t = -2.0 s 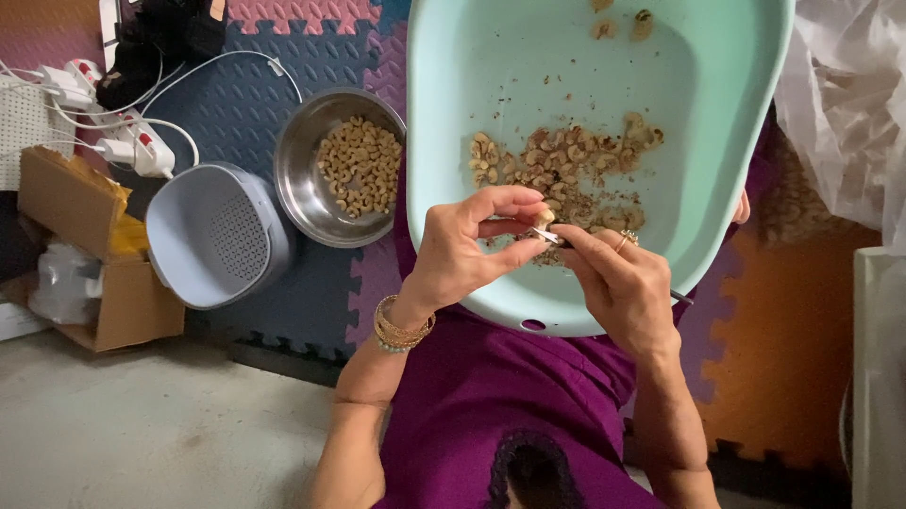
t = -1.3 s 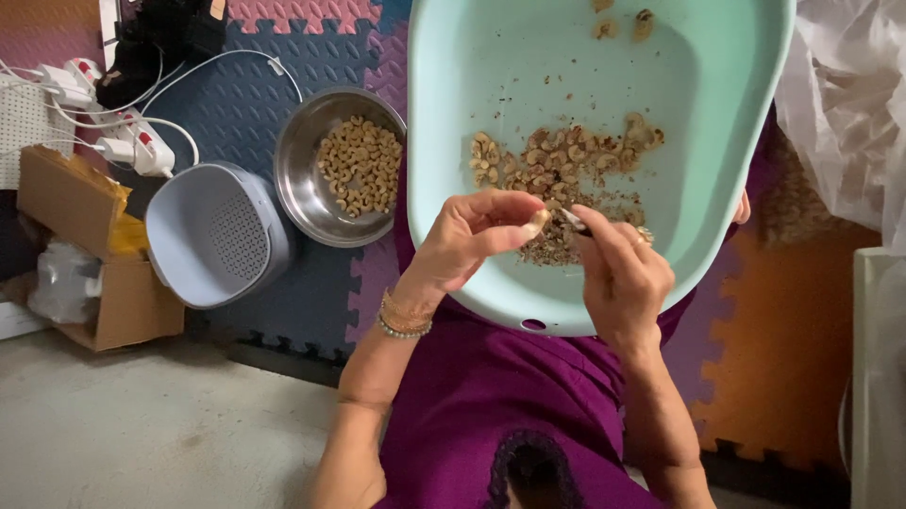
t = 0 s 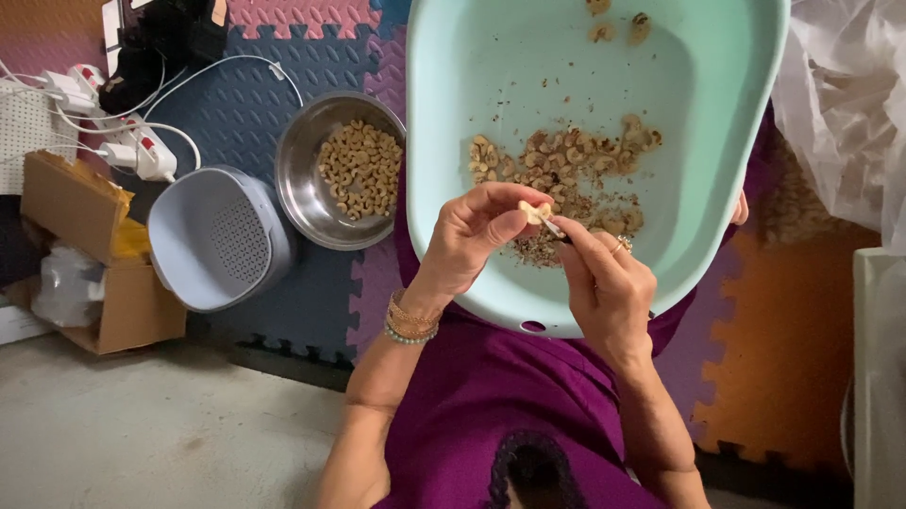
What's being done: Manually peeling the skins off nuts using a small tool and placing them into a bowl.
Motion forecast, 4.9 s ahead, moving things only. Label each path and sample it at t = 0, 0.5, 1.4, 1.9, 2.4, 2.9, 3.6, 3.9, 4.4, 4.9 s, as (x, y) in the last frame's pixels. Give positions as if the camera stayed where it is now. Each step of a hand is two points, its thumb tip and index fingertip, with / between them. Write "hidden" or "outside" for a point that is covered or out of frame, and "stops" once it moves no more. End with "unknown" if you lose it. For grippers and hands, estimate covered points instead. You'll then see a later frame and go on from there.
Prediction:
small black-handled peeling knife: (558, 232) (556, 234) (572, 226) (557, 235) (556, 233) (561, 228) (577, 226) (555, 235) (548, 234) (563, 217)
left hand: (523, 216)/(534, 192) (529, 218)/(526, 200) (531, 222)/(528, 208) (537, 221)/(531, 209) (540, 218)/(531, 208) (534, 225)/(528, 216) (536, 228)/(534, 206) (529, 222)/(525, 199) (529, 224)/(520, 201) (525, 226)/(519, 205)
right hand: (569, 243)/(556, 220) (564, 241)/(553, 221) (578, 233)/(568, 213) (560, 241)/(553, 221) (559, 239)/(550, 218) (567, 233)/(561, 213) (578, 233)/(563, 214) (561, 243)/(552, 219) (556, 242)/(547, 220) (573, 228)/(566, 204)

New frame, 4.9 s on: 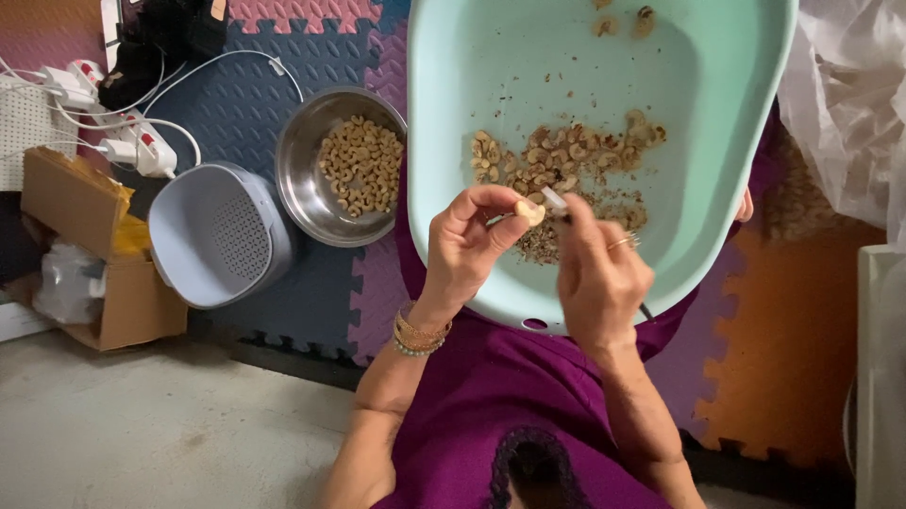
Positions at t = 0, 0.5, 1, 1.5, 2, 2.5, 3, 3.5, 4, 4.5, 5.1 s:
small black-handled peeling knife: (563, 212) (544, 234) (549, 225) (595, 208) (596, 224) (601, 220) (653, 207) (614, 216) (595, 229) (592, 234) (590, 240)
pale cashew nut: (529, 212) (526, 205) (525, 205) (415, 201) hidden hidden hidden hidden hidden hidden hidden
cashew nut with dark skin patches: (644, 21) (644, 21) (644, 21) (644, 21) (644, 21) outside (611, 114) (588, 195) (576, 205) (576, 216) (574, 222)
left hand: (526, 221)/(519, 201) (523, 218)/(514, 197) (525, 220)/(513, 201) (415, 207)/(405, 196) (352, 149)/(326, 127) (653, 8)/outside (591, 120)/(608, 97) (573, 200)/(590, 171) (567, 227)/(584, 184) (567, 235)/(582, 200) (566, 243)/(586, 202)
right hand: (574, 223)/(567, 199) (550, 243)/(538, 224) (556, 234)/(545, 214) (599, 222)/(595, 195) (600, 236)/(597, 217) (601, 239)/(608, 215) (643, 214)/(643, 188) (599, 222)/(603, 196) (603, 237)/(589, 221) (602, 241)/(588, 229) (600, 243)/(588, 232)

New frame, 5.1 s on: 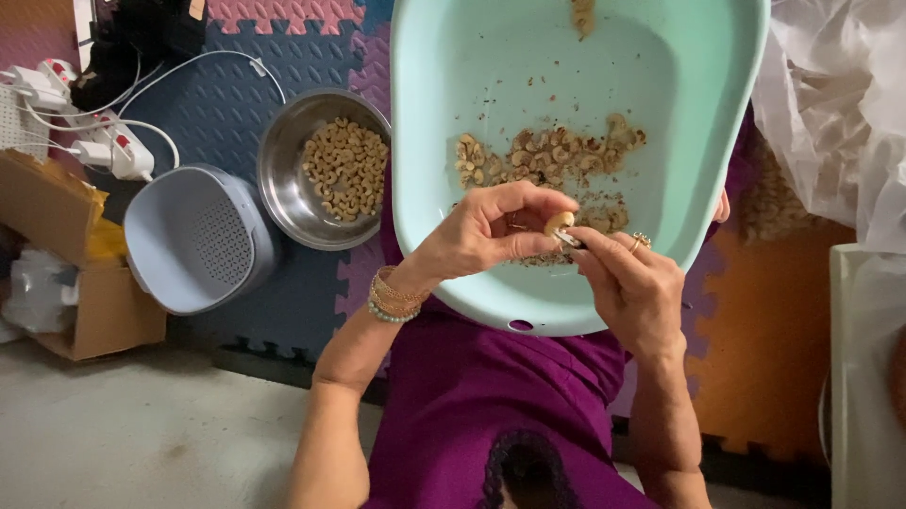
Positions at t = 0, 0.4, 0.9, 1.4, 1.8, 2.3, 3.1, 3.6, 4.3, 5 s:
small black-handled peeling knife: (575, 243) (574, 243) (559, 242) (564, 232) (558, 241) (556, 238) (559, 237) (575, 231) (566, 230) (569, 238)
cashew nut with dark skin patches: (559, 223) (559, 226) (546, 233) (540, 229) (537, 222) (536, 226) (532, 223) (527, 223) (539, 222) (545, 231)
left hand: (551, 246)/(570, 206) (553, 247)/(569, 206) (540, 252)/(557, 212) (533, 248)/(549, 212) (527, 240)/(543, 202) (530, 243)/(548, 209) (517, 233)/(540, 203) (510, 224)/(541, 208) (535, 236)/(548, 229) (538, 247)/(548, 213)
right hand: (584, 247)/(573, 235) (581, 245)/(567, 237) (572, 246)/(560, 231) (574, 232)/(566, 213) (564, 246)/(553, 233) (565, 242)/(554, 227) (565, 240)/(557, 225) (581, 237)/(583, 218) (555, 236)/(557, 226) (548, 244)/(554, 241)

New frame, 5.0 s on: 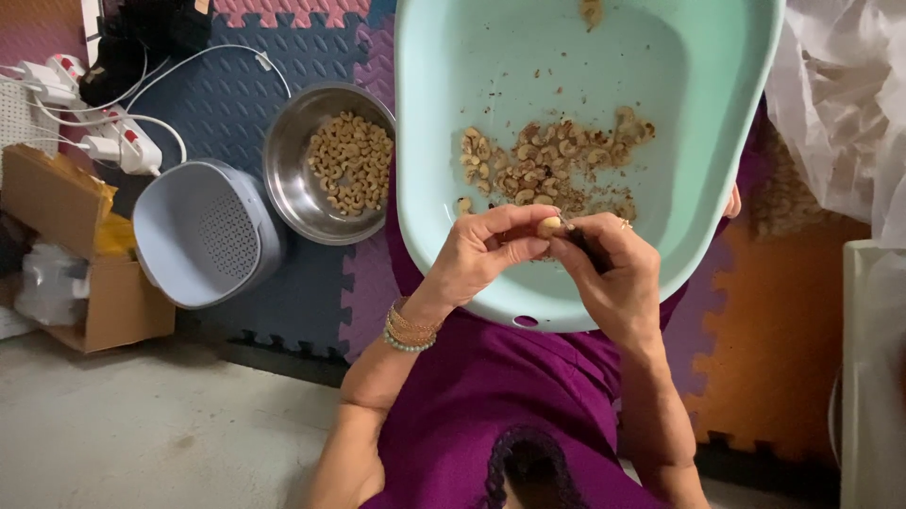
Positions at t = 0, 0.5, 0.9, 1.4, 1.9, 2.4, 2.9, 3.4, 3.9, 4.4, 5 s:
small black-handled peeling knife: (575, 233) (565, 237) (561, 246) (565, 240) (558, 247) (575, 236) (563, 238) (567, 237) (570, 242) (561, 249) (562, 246)
right hand: (553, 239)/(559, 236) (573, 242)/(562, 226) (567, 249)/(553, 238) (572, 246)/(560, 233) (563, 251)/(554, 240) (581, 240)/(569, 232) (571, 244)/(560, 227) (569, 244)/(555, 227) (578, 248)/(567, 233) (567, 254)/(558, 237) (567, 252)/(556, 237)

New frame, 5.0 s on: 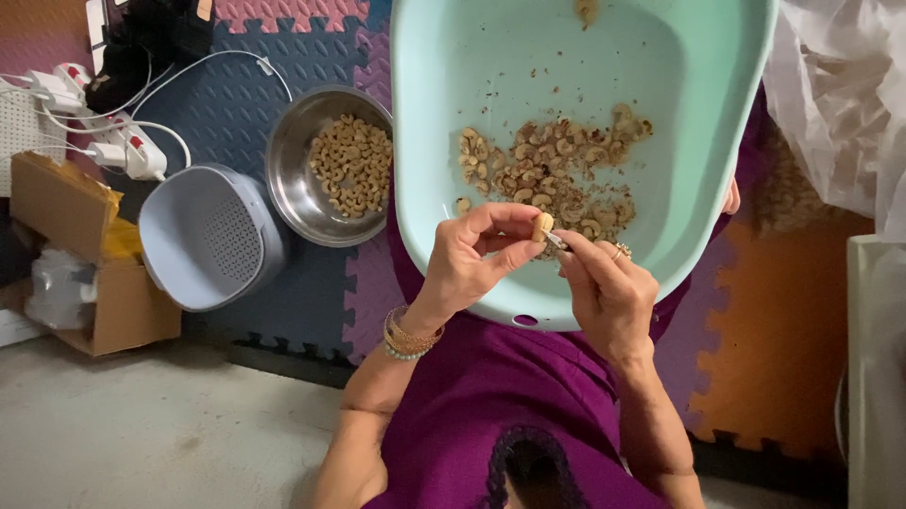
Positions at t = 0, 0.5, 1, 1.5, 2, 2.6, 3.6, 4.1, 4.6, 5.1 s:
small black-handled peeling knife: (562, 245) (577, 231) (579, 242) (579, 239) (561, 255) (559, 250) (566, 248) (555, 255) (555, 249) (603, 231)
cashew nut with dark skin patches: (542, 226) (547, 238) (549, 244) (544, 243) (543, 235) (537, 240) (537, 229) (539, 228) (537, 228) (353, 180)
left hand: (543, 250)/(537, 214) (541, 255)/(544, 223) (546, 250)/(553, 224) (549, 261)/(550, 221) (539, 256)/(537, 222) (529, 255)/(514, 219) (536, 239)/(532, 221) (536, 239)/(526, 209) (533, 242)/(516, 217) (358, 187)/(350, 176)
right hand: (567, 250)/(556, 235) (577, 236)/(566, 216) (557, 252)/(557, 241) (562, 250)/(556, 246) (565, 260)/(556, 242) (567, 254)/(558, 239) (569, 256)/(555, 243) (560, 260)/(549, 244) (563, 257)/(555, 238) (604, 240)/(598, 217)

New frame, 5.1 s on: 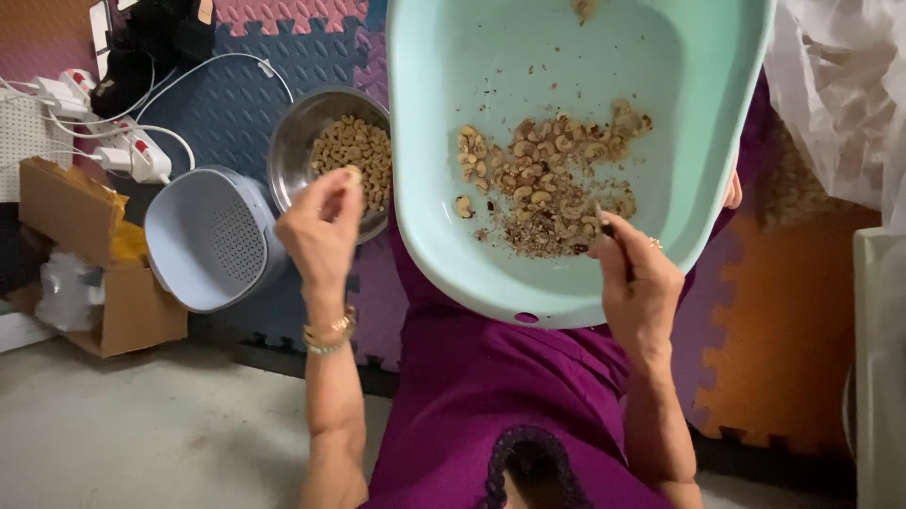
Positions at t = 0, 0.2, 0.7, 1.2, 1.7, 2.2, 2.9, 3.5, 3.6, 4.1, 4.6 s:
small black-handled peeling knife: (606, 228) (619, 225) (615, 225) (611, 225) (609, 222) (593, 238) (579, 252) (574, 259) (574, 259) (572, 257) (591, 239)
cashew nut with brown skin flecks: hidden hidden hidden hidden (551, 183) (570, 225) (563, 233) (559, 246) (559, 247) (556, 250) (552, 239)
left hand: (357, 182)/(349, 171) (337, 170)/(308, 148) (466, 209)/(478, 190) (521, 188)/(531, 187) (541, 199)/(553, 200) (563, 233)/(577, 210) (559, 251)/(576, 217) (550, 256)/(568, 229) (548, 257)/(566, 227) (546, 255)/(564, 230) (538, 241)/(559, 221)
right hand: (607, 237)/(601, 213) (617, 235)/(613, 211) (610, 234)/(608, 212) (606, 233)/(604, 212) (605, 233)/(602, 212) (592, 247)/(589, 227) (581, 260)/(572, 247) (580, 266)/(571, 249) (579, 264)/(571, 248) (581, 260)/(572, 248) (596, 248)/(593, 232)

